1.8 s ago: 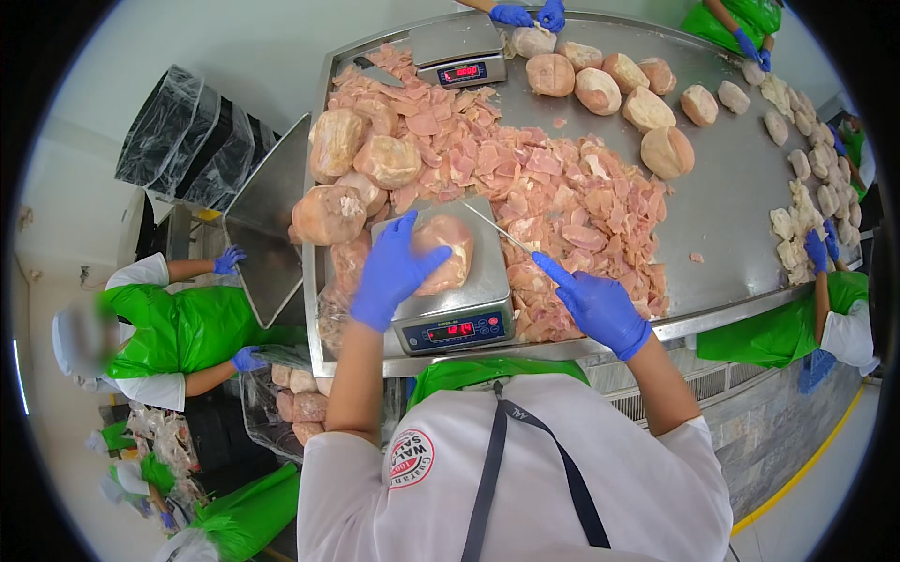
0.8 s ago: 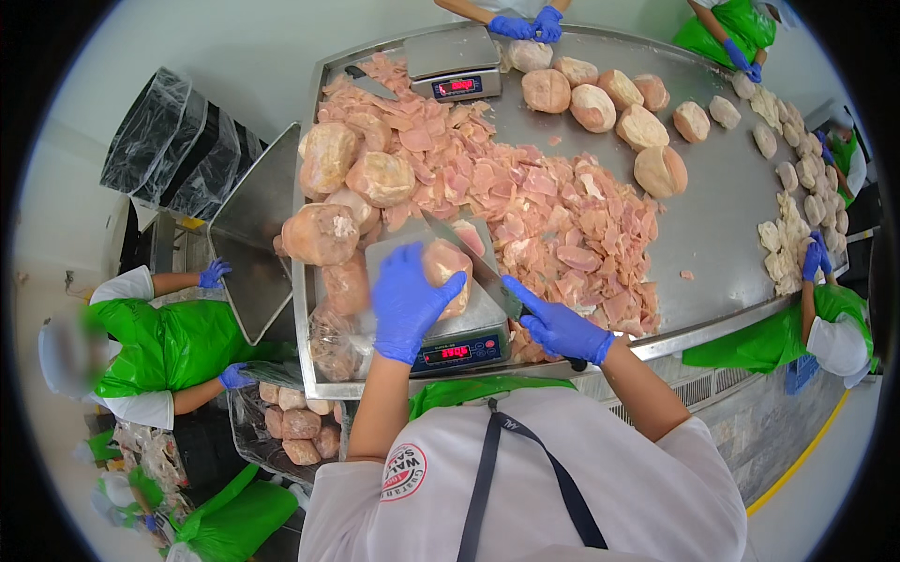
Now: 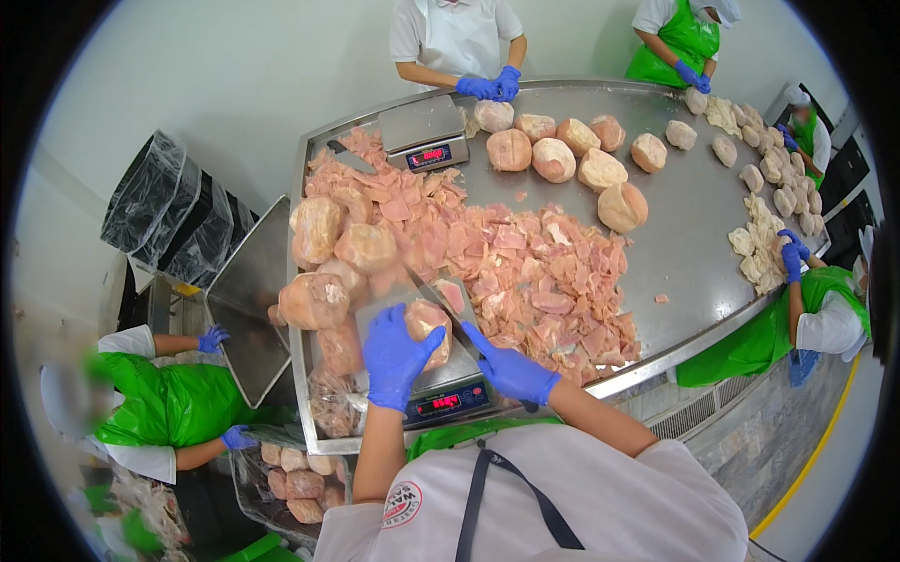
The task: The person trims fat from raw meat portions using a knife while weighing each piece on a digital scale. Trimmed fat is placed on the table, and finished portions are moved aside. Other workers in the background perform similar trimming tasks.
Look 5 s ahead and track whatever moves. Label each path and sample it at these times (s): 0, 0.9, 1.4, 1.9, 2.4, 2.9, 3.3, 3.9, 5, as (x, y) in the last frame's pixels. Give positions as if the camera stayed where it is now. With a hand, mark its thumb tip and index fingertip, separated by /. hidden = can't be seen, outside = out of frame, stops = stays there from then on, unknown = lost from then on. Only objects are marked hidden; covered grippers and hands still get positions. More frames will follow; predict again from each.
large black-handled knife: (450, 312) (457, 313) (428, 295) (429, 289) (445, 307) (434, 295) (420, 289) (429, 290) (476, 302)
left hand: (441, 333)/(401, 306) (445, 339)/(405, 305) (446, 338)/(406, 305) (446, 337)/(405, 305) (446, 338)/(406, 305) (444, 341)/(426, 307) (446, 341)/(423, 307) (446, 340)/(413, 310) (428, 338)/(398, 318)
right hand: (483, 366)/(468, 324) (515, 355)/(484, 319) (495, 349)/(464, 311) (478, 350)/(461, 306) (480, 361)/(470, 321) (485, 343)/(461, 305) (477, 338)/(451, 301) (482, 343)/(458, 303) (513, 362)/(499, 319)

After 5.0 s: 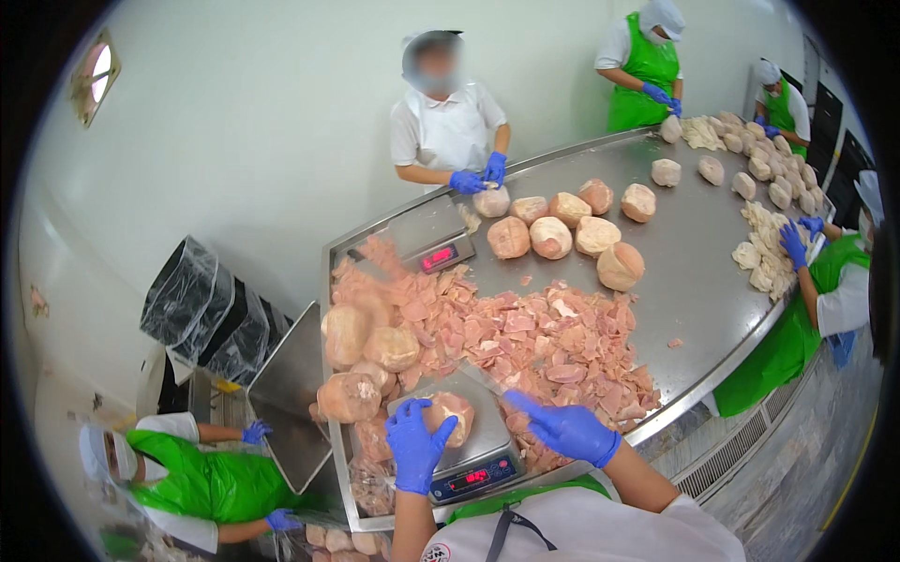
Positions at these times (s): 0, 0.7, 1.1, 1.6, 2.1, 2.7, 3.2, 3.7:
large black-handled knife: (489, 385) (505, 393) (502, 329) (356, 524) (551, 413) (508, 303) (494, 382) (526, 357)
left hand: (454, 421)/(426, 406) (453, 420)/(425, 399) (453, 420)/(422, 398) (445, 429)/(415, 403) (460, 451)/(415, 406) (462, 441)/(413, 407) (453, 448)/(419, 416) (434, 450)/(410, 424)
right hand: (529, 433)/(511, 397) (530, 422)/(521, 388) (532, 383)/(531, 336) (462, 482)/(413, 483) (581, 456)/(577, 428) (523, 358)/(530, 310) (525, 421)/(521, 381) (537, 389)/(537, 346)

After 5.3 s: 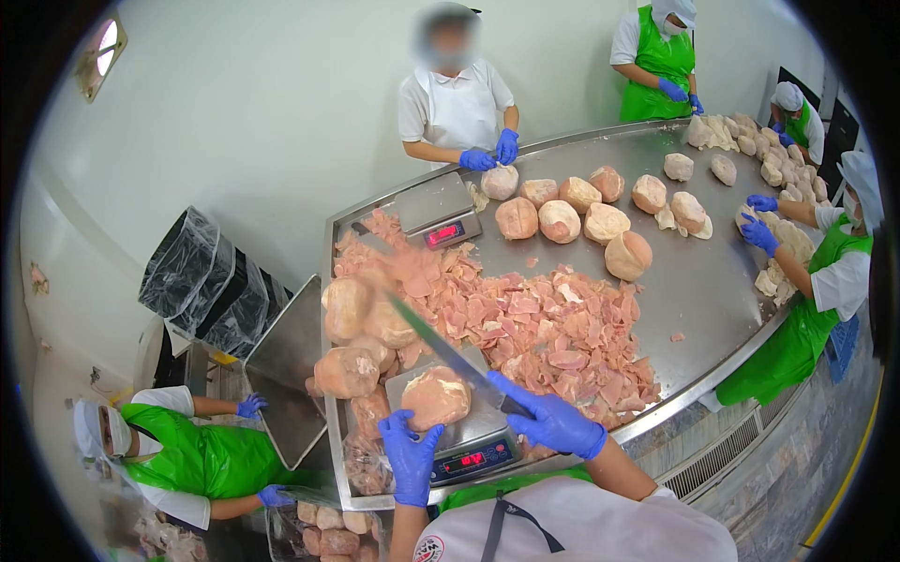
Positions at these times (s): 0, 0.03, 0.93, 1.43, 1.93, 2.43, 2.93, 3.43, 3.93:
large black-handled knife: (458, 362) (463, 356) (498, 366) (469, 369) (445, 348) (447, 348) (486, 358) (464, 370) (532, 364)
left hand: (442, 430)/(412, 415) (440, 430)/(412, 415) (378, 392)/(362, 376) (442, 391)/(423, 369) (453, 393)/(424, 370) (453, 393)/(422, 372) (436, 389)/(425, 365) (442, 385)/(429, 367) (387, 358)/(383, 350)
right hand: (508, 425)/(492, 377) (512, 419)/(499, 371) (537, 422)/(526, 380) (516, 421)/(496, 380) (487, 404)/(467, 364) (482, 399)/(469, 359) (509, 401)/(499, 359) (492, 414)/(481, 374) (554, 407)/(548, 362)

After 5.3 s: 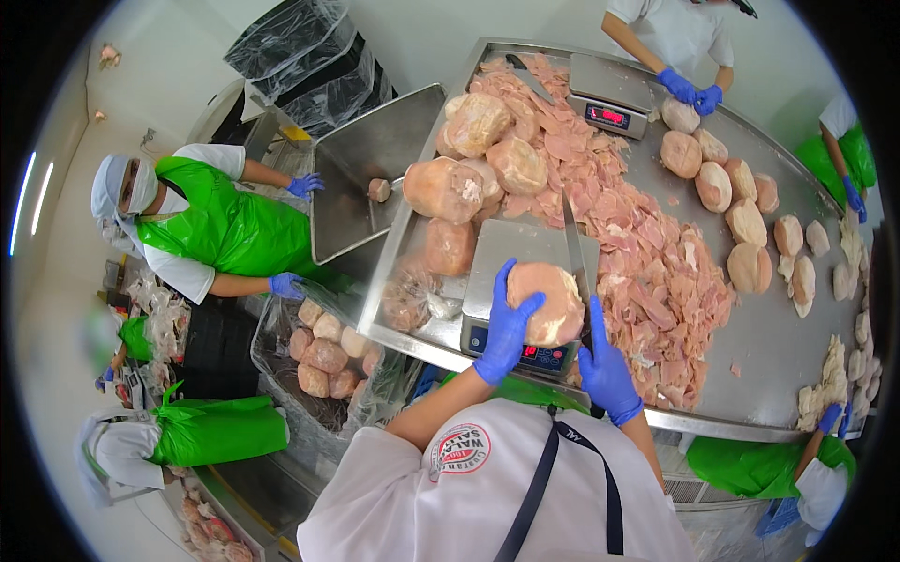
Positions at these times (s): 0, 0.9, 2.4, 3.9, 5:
large black-handled knife: (577, 264) (637, 280) (635, 298) stops
round pink ham with fat streak: (544, 303) (364, 265) hidden hidden hidden
pale fat-covered ham: (745, 223) (745, 223) (745, 223) (617, 273) (531, 283)
round tan and pink ham: (750, 267) (750, 267) (744, 267) (745, 295) (745, 295)
left hand: (542, 294)/(516, 260) (335, 280)/(357, 258) unknown
right hand: (586, 350)/(600, 298) (623, 349)/(652, 304) (740, 257)/(740, 246) (626, 297)/(621, 226) (616, 382)/(641, 368)

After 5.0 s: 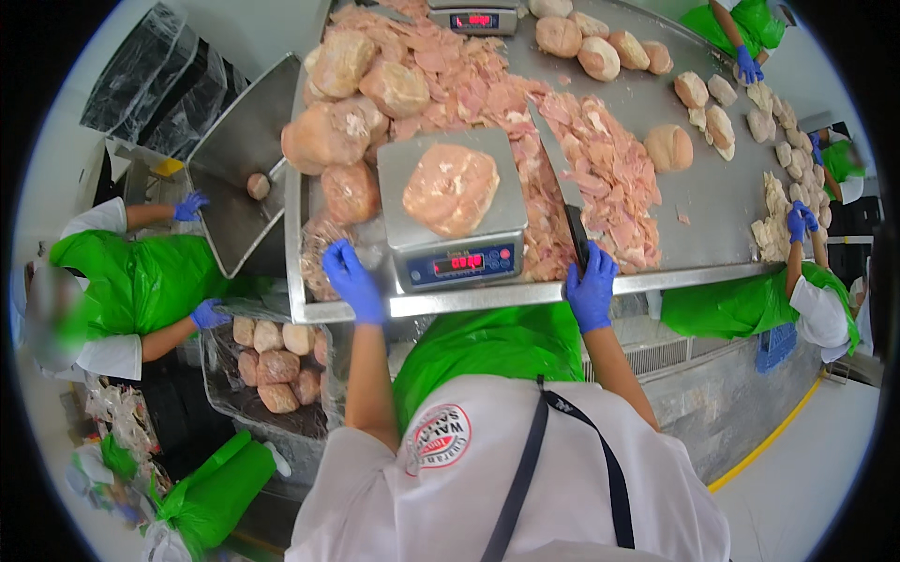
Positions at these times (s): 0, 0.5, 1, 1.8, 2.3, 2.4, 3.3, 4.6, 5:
pale fat-covered ham: (450, 190) (450, 190) (450, 190) (450, 190) (390, 216) (335, 219) hidden hidden hidden
round tan and pink ham: (668, 148) (668, 148) (668, 148) (668, 148) (668, 148) (668, 148) (662, 155) (660, 185) (650, 183)
left hand: (345, 247)/(345, 243) (349, 250)/(344, 243) (355, 245)/(337, 231) (379, 211)/(372, 197) (370, 247)/(362, 226) (359, 243)/(321, 226) (317, 153)/(318, 136) (385, 171)/(381, 155) (406, 178)/(408, 163)
right hand: (573, 264)/(593, 241) (566, 259)/(590, 236) (562, 218)/(574, 191) (521, 161)/(515, 142) (431, 209)/(419, 152) (458, 178)/(451, 130) (650, 153)/(676, 130) (671, 186)/(677, 178) (672, 200)/(657, 174)

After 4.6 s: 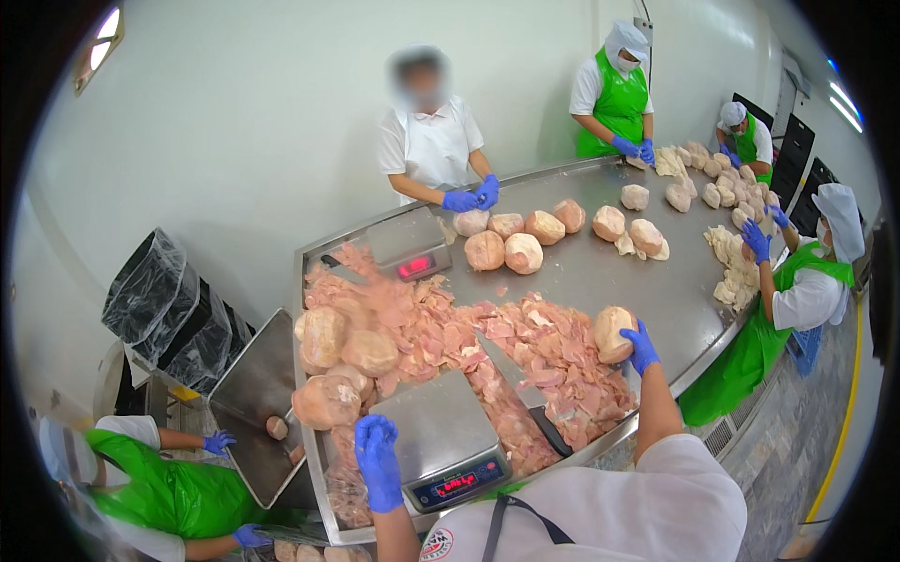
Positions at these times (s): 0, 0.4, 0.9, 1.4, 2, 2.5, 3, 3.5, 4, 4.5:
large black-handled knife: (523, 389) (523, 389) (523, 389) (523, 389) (520, 385) (526, 367) (501, 357) (491, 363) (434, 415) (412, 409)
round tan and pink ham: (615, 334) (602, 343) (472, 387) (427, 424) (435, 425) (432, 419) (432, 419) (436, 408) (440, 403) (448, 407)
left hand: (377, 430)/(371, 418) (394, 433)/(393, 421) (429, 404)/(438, 383) (406, 422)/(396, 405) (421, 426)/(407, 398) (384, 409)/(384, 392) (393, 432)/(380, 414) (429, 410)/(397, 382) (427, 404)/(412, 374) (439, 403)/(433, 376)
right hand: (622, 331)/(627, 317) (625, 346)/(607, 330) (497, 402)/(483, 355) (454, 442)/(436, 416) (533, 423)/(544, 385) (541, 399)/(555, 372) (532, 388)/(533, 362) (511, 391)/(507, 356) (486, 416)/(470, 369) (464, 414)/(452, 367)

